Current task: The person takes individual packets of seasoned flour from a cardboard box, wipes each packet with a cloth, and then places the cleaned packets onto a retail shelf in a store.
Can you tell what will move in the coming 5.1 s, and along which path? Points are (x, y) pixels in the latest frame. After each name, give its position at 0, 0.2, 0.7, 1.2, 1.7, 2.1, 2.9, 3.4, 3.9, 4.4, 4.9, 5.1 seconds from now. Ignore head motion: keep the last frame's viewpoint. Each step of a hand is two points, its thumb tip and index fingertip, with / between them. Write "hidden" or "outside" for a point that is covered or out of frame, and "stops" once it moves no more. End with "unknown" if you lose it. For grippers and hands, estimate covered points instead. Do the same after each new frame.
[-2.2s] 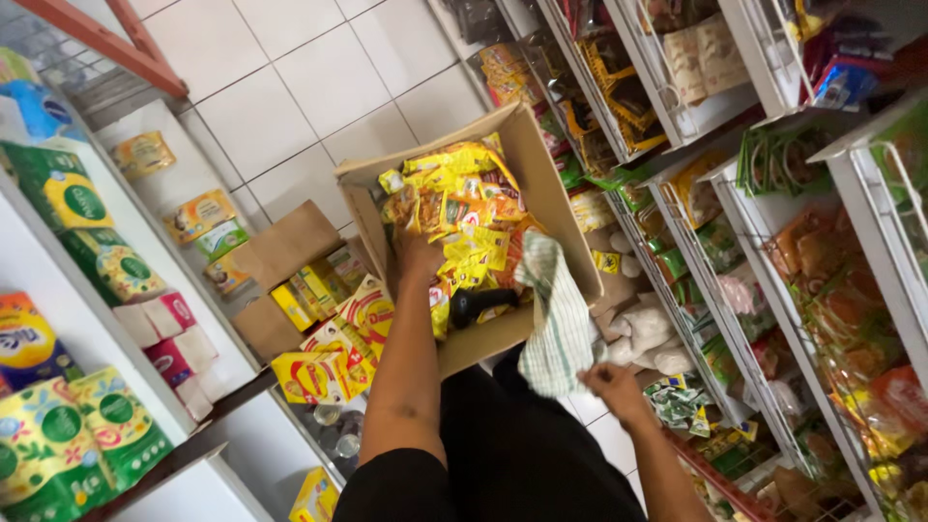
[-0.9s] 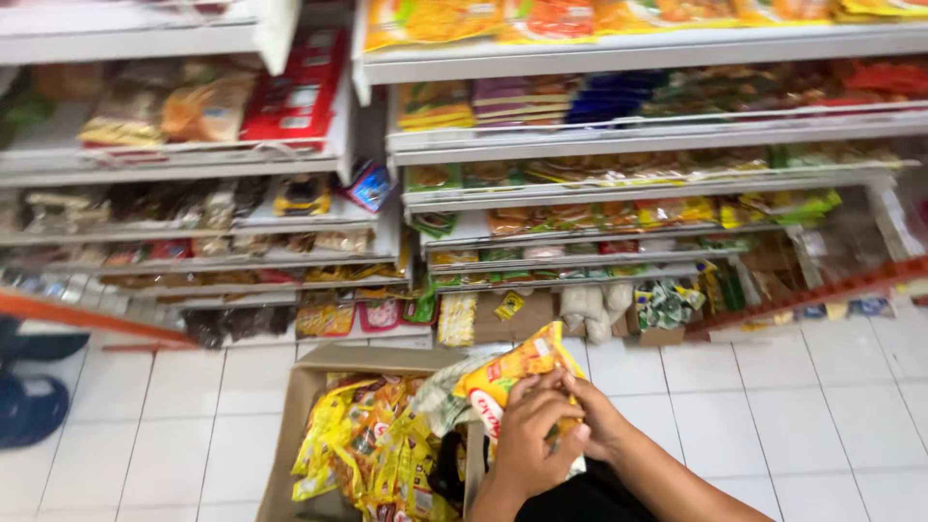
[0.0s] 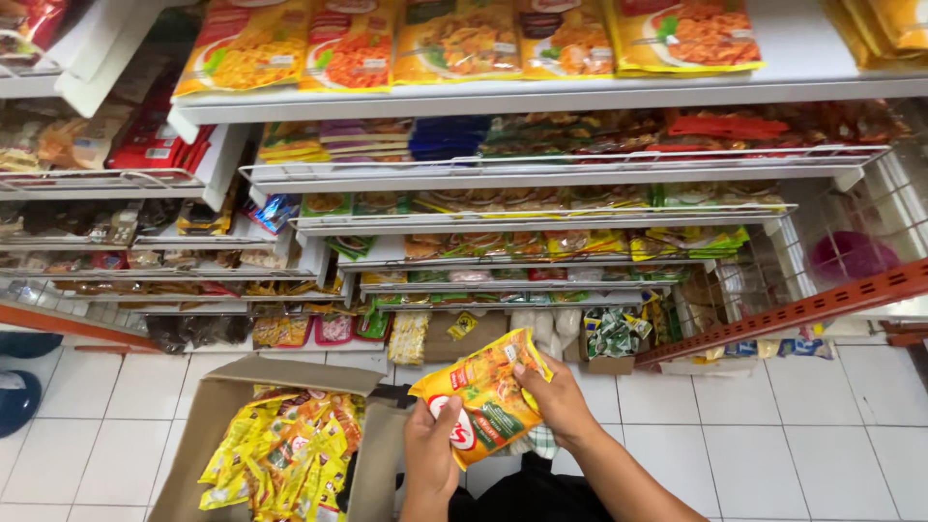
green and white checked cloth: (536, 438) (570, 431) (628, 437) (618, 455) (636, 372) (610, 415) (633, 440) (605, 424) (378, 459) (369, 438) (414, 464) (413, 459)
large yellow Sasa packet with green label: (484, 396) (508, 391) (568, 396) (559, 411) (512, 383) (560, 406) (576, 446) (539, 433) (340, 465) hidden hidden hidden
black handheld barcode scanner: (354, 485) (354, 485) (354, 485) (354, 485) (354, 485) (354, 485) (354, 485) (354, 485) (354, 485) (337, 456) (275, 459) (271, 452)
left hand: (456, 398)/(453, 381) (476, 388)/(475, 377) (533, 374)/(540, 370) (516, 383)/(529, 386) (480, 393)/(488, 374) (560, 402)/(568, 379) (546, 420)/(565, 407) (475, 448)/(483, 436) (353, 515)/(358, 515) (359, 453)/(365, 454) (322, 438)/(311, 428) (319, 439)/(319, 435)
right hand: (516, 367)/(505, 356) (548, 370)/(533, 358) (612, 363)/(589, 372) (601, 368)/(577, 381) (667, 352)/(648, 324) (602, 405)/(582, 381) (598, 391)/(576, 382) (563, 370)/(567, 373) (344, 420)/(348, 409) (364, 404)/(370, 397) (411, 432)/(418, 429) (412, 424)/(419, 421)

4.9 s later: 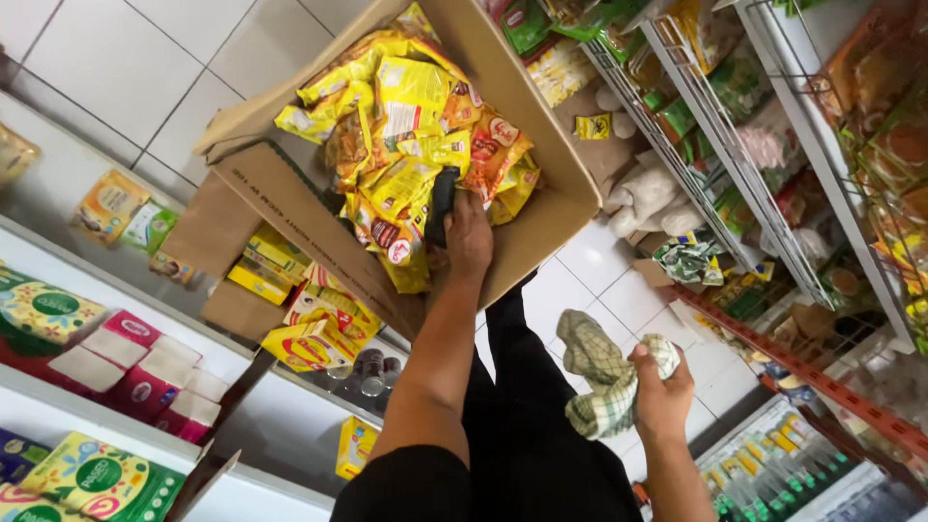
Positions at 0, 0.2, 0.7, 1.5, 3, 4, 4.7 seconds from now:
green and white checked cloth: (609, 377) (612, 372) (608, 374) (596, 368) (784, 495) (663, 452) (648, 440)
black handheld barcode scanner: (441, 203) (442, 189) (477, 292) stops
small orange Sasa packet with red label: (493, 152) (493, 152) (493, 152) (466, 214) (785, 415) (434, 291) (434, 291)
left hand: (477, 212)/(474, 190) (469, 208)/(468, 199) (536, 223)/(537, 221) (445, 220)/(436, 213) (795, 391)/(792, 382) (476, 262)/(461, 271) (491, 241)/(496, 239)
right hand: (642, 348)/(644, 348) (654, 345)/(655, 343) (641, 347)/(644, 345) (627, 334)/(630, 324) (793, 452)/(790, 415) (656, 417)/(657, 396) (640, 401)/(642, 384)

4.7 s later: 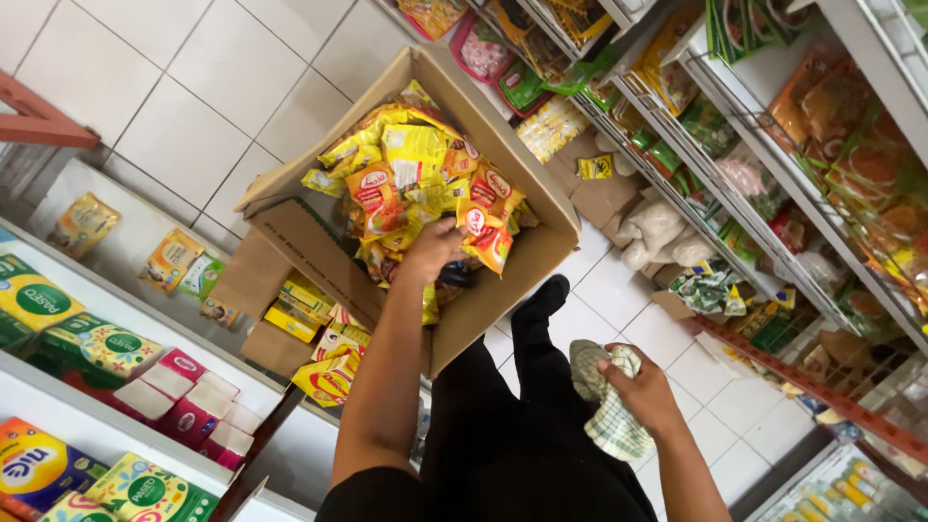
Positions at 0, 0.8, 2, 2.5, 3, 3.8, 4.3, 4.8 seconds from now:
green and white checked cloth: (610, 402) (595, 410) (600, 417) (590, 405) (554, 388) (572, 392) (589, 399) (690, 450)
black handheld barcode scanner: (457, 271) (457, 258) (477, 256) stops
yellow Sasa packet with maroon label: hidden (409, 277) (433, 268) (465, 270) (543, 319) (572, 322) (604, 317) (765, 352)
left hand: (467, 229)/(473, 229) (467, 294)/(466, 293) (458, 307)/(444, 283) (464, 275)/(449, 269) (530, 281)/(525, 290) (562, 322)/(549, 313) (591, 302)/(560, 294) (796, 354)/(800, 337)
right hand: (600, 364)/(606, 352) (586, 368)/(592, 357) (590, 377)/(593, 368) (582, 371)/(584, 359) (559, 337)/(559, 326) (579, 339)/(584, 320) (627, 350)/(625, 327) (773, 404)/(751, 376)

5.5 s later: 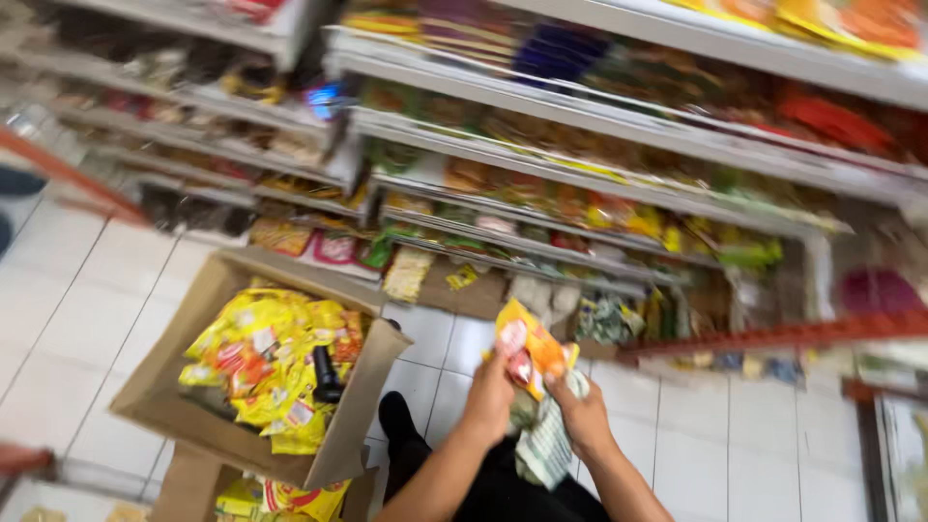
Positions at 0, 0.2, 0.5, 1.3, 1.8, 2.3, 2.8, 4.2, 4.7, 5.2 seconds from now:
green and white checked cloth: (547, 435) (538, 450) (524, 471) (502, 465) (503, 463) (506, 466) (512, 468) (521, 480) (521, 487) (513, 485)
yellow Sasa packet with maroon label: (532, 349) (485, 376) (399, 437) (183, 443) stops
left hand: (504, 348)/(525, 351) (474, 361)/(496, 362) (451, 418)/(458, 412) (351, 412)/(306, 439) (407, 387)/(394, 371) (322, 425)/(288, 426) (362, 423)/(351, 413) (332, 414)/(298, 448) (328, 422)/(326, 427) (297, 421)/(321, 402)
right hand: (549, 377)/(544, 376) (524, 395)/(521, 391) (497, 423)/(496, 416) (482, 428)/(486, 426) (485, 430)/(490, 428) (488, 431)/(493, 429) (490, 433)/(496, 430) (500, 444)/(507, 442) (499, 451)/(507, 451) (491, 450)/(498, 450)

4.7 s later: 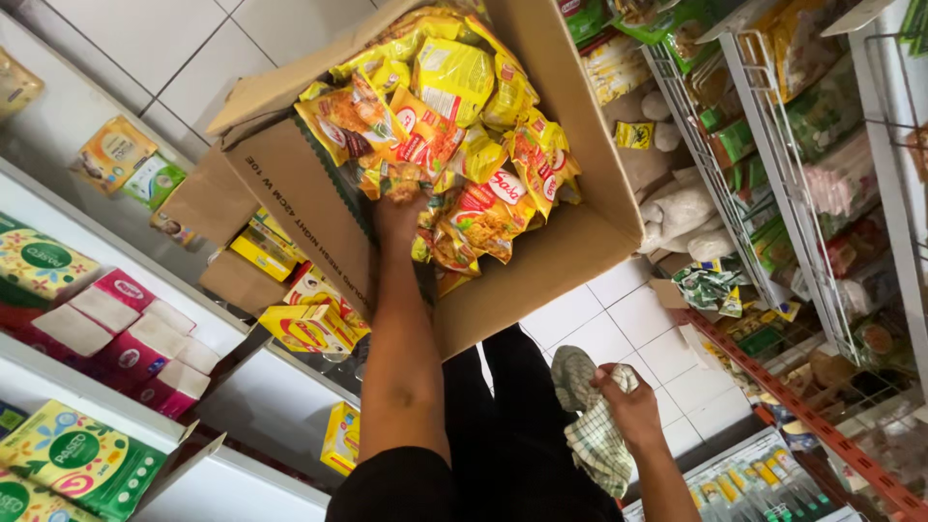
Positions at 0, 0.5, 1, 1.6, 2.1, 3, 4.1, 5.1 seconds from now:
green and white checked cloth: (594, 421) (589, 413) (587, 413) (567, 353) (572, 371) (584, 375) (582, 375) (572, 374)
small orange Sasa packet with red label: hidden (455, 222) (490, 227) (525, 284) hidden hidden hidden hidden
small yellow-orange Sasa packet: hidden hidden hidden hidden hidden (468, 264) (477, 242) (465, 257)
left hand: (430, 195)/(421, 196) (412, 175)/(441, 170) (474, 228)/(473, 203) (503, 281)/(507, 267) (465, 175)/(449, 185) (484, 297)/(480, 274) (435, 207)/(426, 198) (419, 138)/(384, 130)
right hand: (598, 374)/(600, 375) (592, 368)/(592, 368) (594, 367)/(594, 364) (565, 306)/(564, 297) (581, 338)/(582, 334) (588, 340)/(585, 336) (587, 338)/(584, 333) (571, 336)/(570, 334)

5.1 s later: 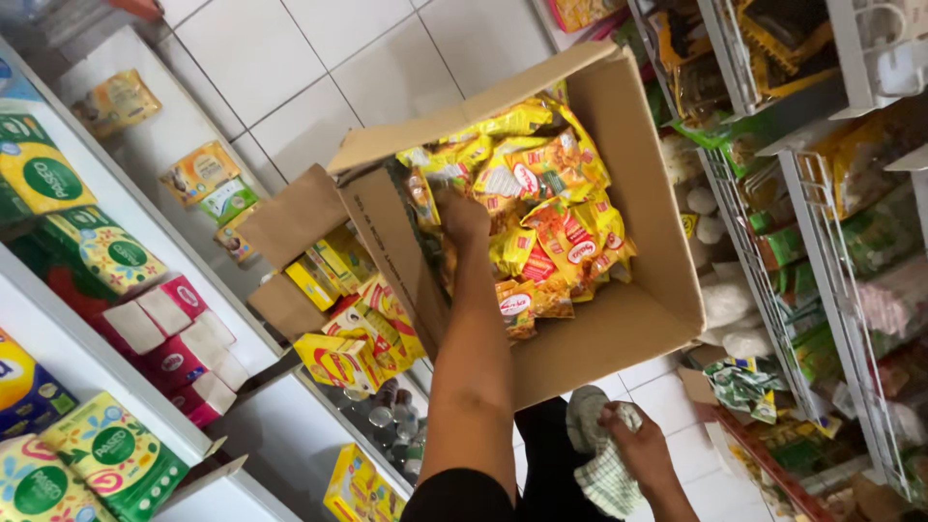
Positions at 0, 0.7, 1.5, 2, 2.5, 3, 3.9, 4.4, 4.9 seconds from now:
green and white checked cloth: (603, 452) (600, 445) (610, 468) (621, 504) outside outside outside outside outside
small orange Sasa packet with red label: hidden (476, 190) (508, 246) (555, 332) outside outside outside outside outside
left hand: (484, 187)/(452, 175) (486, 211)/(470, 203) (497, 301)/(493, 282) (542, 364)/(540, 333) outside/(843, 513) outside outside outside outside
right hand: (607, 412)/(605, 408) (606, 408)/(604, 408) (613, 425)/(610, 420) (672, 465)/(651, 455) outside outside outside outside outside

